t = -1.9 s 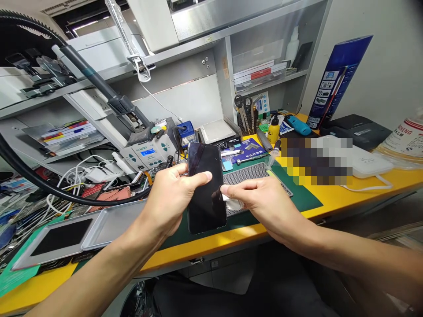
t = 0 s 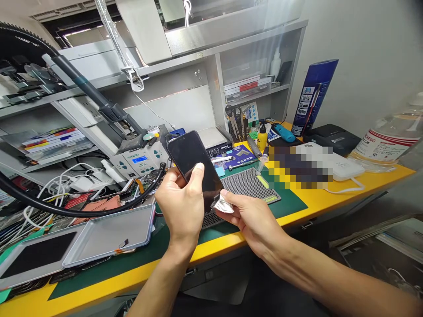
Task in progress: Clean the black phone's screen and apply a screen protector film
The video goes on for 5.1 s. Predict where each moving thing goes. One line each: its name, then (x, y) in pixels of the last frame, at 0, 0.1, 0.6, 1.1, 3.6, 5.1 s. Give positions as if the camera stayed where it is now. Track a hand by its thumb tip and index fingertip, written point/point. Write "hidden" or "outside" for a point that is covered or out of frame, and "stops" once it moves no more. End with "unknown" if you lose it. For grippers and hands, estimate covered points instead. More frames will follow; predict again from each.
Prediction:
black smartphone: (196, 171) (196, 171) (193, 169) (185, 175) (213, 233) (194, 210)
small crumpled white wipe: (223, 205) (222, 207) (213, 214) (238, 212) (211, 175) (209, 190)
left hand: (203, 163)/(197, 166) (203, 164)/(197, 164) (199, 163)/(192, 159) (190, 167)/(180, 161) (219, 212)/(219, 198) (198, 200)/(192, 182)
right hand: (220, 192)/(220, 198) (217, 194)/(219, 199) (207, 199)/(208, 208) (236, 198)/(234, 206) (215, 172)/(213, 171) (207, 184)/(210, 193)

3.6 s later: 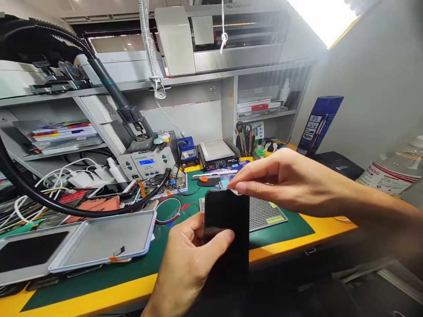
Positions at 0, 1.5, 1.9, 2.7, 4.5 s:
black smartphone: (227, 251) (207, 223) (204, 217) (202, 202) hidden
small crumpled white wipe: (234, 190) (222, 204) (222, 210) (227, 231) (201, 242)
left hand: (235, 228)/(232, 214) (213, 213)/(206, 193) (212, 206)/(206, 191) (210, 192)/(199, 178) unknown
right hand: (240, 187)/(235, 186) (223, 198)/(222, 206) (222, 203)/(220, 209) (228, 223)/(225, 231) (201, 236)/(195, 240)

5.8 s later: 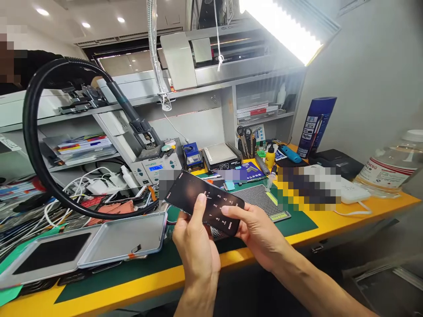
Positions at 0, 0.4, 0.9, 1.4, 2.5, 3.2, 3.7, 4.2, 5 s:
black smartphone: (205, 204) (218, 247) (194, 256) (206, 248) (225, 247) (220, 249) (218, 238) (217, 232) (214, 226)
small crumpled white wipe: hidden hidden (243, 199) (260, 205) (241, 187) (221, 203) (228, 195) (230, 189) (228, 205)
left hand: (203, 195)/(195, 189) (178, 213)/(217, 223) (204, 247)/(208, 238) (213, 235)/(214, 224) (231, 233)/(231, 227) (225, 236)/(223, 230) (222, 226)/(219, 219) (222, 218)/(219, 212) (217, 211)/(216, 205)
right hand: (222, 208)/(216, 205) (238, 221)/(233, 219) (248, 173)/(239, 195) (258, 192)/(253, 201) (243, 184)/(242, 184) (221, 204)/(223, 203) (228, 196)/(230, 199) (227, 188)/(228, 194) (225, 200)/(228, 208)

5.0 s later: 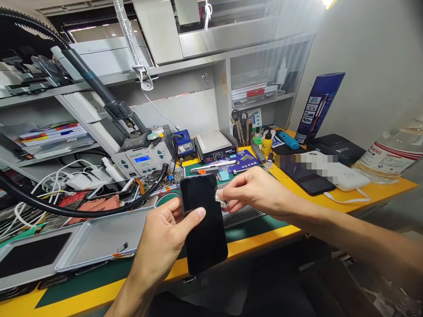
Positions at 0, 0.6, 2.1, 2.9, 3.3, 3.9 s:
black smartphone: (204, 224) (201, 210) (180, 183) (181, 195) (176, 197) (167, 199)
small crumpled white wipe: (221, 199) (223, 211) (207, 224) (232, 217) (219, 217) (200, 216)
left hand: (207, 208)/(207, 199) (207, 194)/(204, 186) (182, 175)/(175, 172) (172, 185)/(171, 180) unknown
right hand: (217, 194)/(221, 202) (221, 207)/(222, 213) (206, 216)/(207, 226) (233, 210)/(234, 214) (221, 212)/(222, 211) (207, 222)/(200, 217)

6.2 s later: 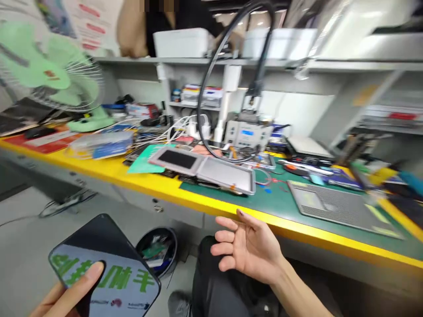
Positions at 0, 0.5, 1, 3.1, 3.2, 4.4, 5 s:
black smartphone: hidden (310, 206) (346, 206) (341, 207) stops
right hand: (237, 212)/(219, 223) outside outside outside outside outside outside

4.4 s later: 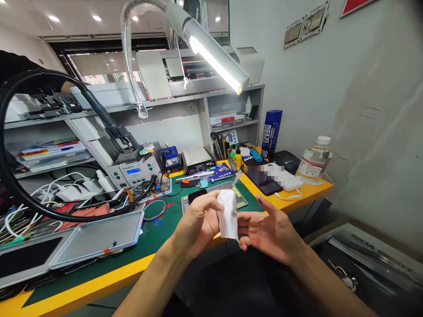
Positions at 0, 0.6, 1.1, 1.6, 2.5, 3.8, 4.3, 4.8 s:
white cleaning cloth: (228, 214) (231, 233) (234, 233) (243, 240) (260, 243) (267, 249) (237, 225) (210, 204)
left hand: (226, 208)/(230, 197) (232, 213)/(237, 217) (227, 213)/(233, 214) (233, 239)/(235, 237) (249, 226)/(242, 219) unknown
right hand: (253, 195)/(231, 222) (236, 215)/(234, 226) (242, 215)/(240, 227) (259, 232)/(259, 241) (266, 235)/(257, 242) (266, 230)/(262, 248) (303, 203)/(292, 209) (234, 153)/(238, 152)

